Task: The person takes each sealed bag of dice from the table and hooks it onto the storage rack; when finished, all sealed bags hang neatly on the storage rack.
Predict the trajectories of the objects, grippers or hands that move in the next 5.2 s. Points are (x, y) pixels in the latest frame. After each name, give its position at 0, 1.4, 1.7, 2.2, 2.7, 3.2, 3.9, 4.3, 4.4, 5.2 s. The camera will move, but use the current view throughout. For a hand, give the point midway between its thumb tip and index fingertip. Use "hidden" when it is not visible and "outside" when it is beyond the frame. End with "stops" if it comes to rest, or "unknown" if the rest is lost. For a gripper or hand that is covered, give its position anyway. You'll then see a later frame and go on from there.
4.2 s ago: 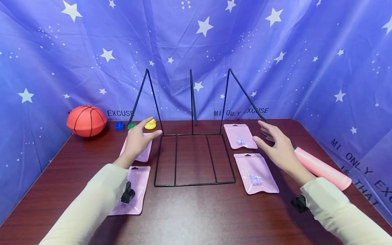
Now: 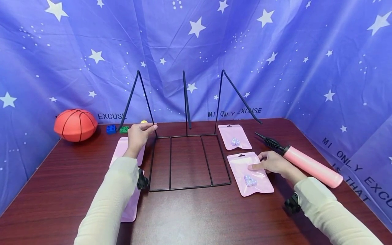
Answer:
pink sealed bag of dice: (250, 174) (254, 170) (256, 169) (256, 168) (249, 159) (244, 160) (254, 157) (256, 148) (255, 147) (246, 135)
right hand: (256, 168) (262, 161) (266, 161) (269, 163) (263, 153) (261, 156) (277, 155) (276, 144) (274, 143) (264, 133)

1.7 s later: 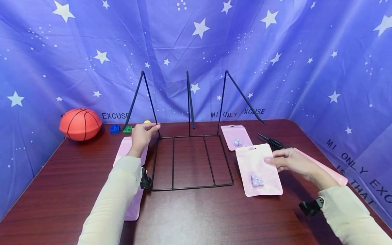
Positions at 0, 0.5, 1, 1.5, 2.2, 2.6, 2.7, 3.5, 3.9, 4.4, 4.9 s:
pink sealed bag of dice: (258, 170) (259, 169) (252, 160) (247, 160) (257, 157) (259, 148) (258, 147) (249, 135) (246, 129) (239, 119) (234, 108)
right hand: (269, 162) (273, 164) (266, 154) (264, 157) (280, 156) (279, 145) (277, 144) (267, 134) (264, 128) (257, 118) (252, 107)

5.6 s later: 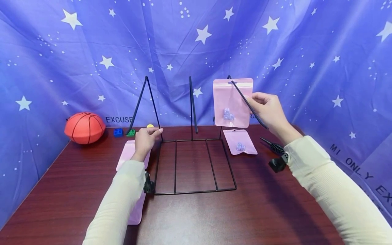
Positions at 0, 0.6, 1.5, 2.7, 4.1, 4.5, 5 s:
right hand: (246, 98) (244, 95) (243, 96) (244, 96) (256, 111) (252, 126) (250, 134)

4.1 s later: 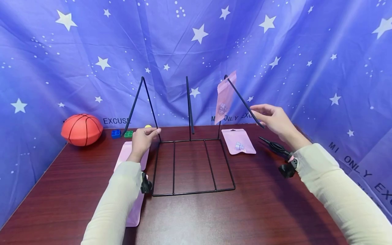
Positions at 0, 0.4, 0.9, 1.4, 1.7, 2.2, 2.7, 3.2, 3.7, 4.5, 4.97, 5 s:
pink sealed bag of dice: (238, 142) (238, 142) (238, 142) (238, 141) (238, 141) (238, 143) (238, 143) (239, 143) (243, 144) (246, 143) stops
right hand: (253, 111) (250, 125) (248, 133) (247, 136) (246, 137) (248, 138) (251, 136) (249, 141) (251, 144) (256, 141) (259, 141) (260, 141)

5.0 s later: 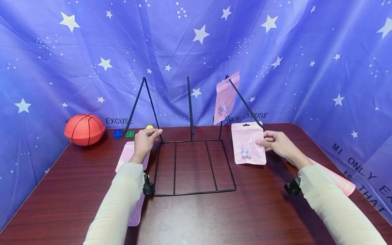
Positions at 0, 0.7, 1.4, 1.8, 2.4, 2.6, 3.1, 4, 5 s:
pink sealed bag of dice: (249, 144) (251, 144) (257, 150) (262, 157) (263, 149) (259, 146) (250, 140) (237, 123) (231, 107)
right hand: (261, 142) (265, 143) (276, 149) (283, 156) (284, 150) (280, 147) (269, 141) (254, 122) (246, 105)

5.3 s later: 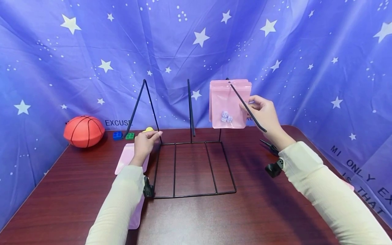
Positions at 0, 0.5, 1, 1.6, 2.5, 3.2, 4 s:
right hand: (245, 104) (241, 99) (242, 96) (241, 97) (240, 99) (237, 101) (234, 101)

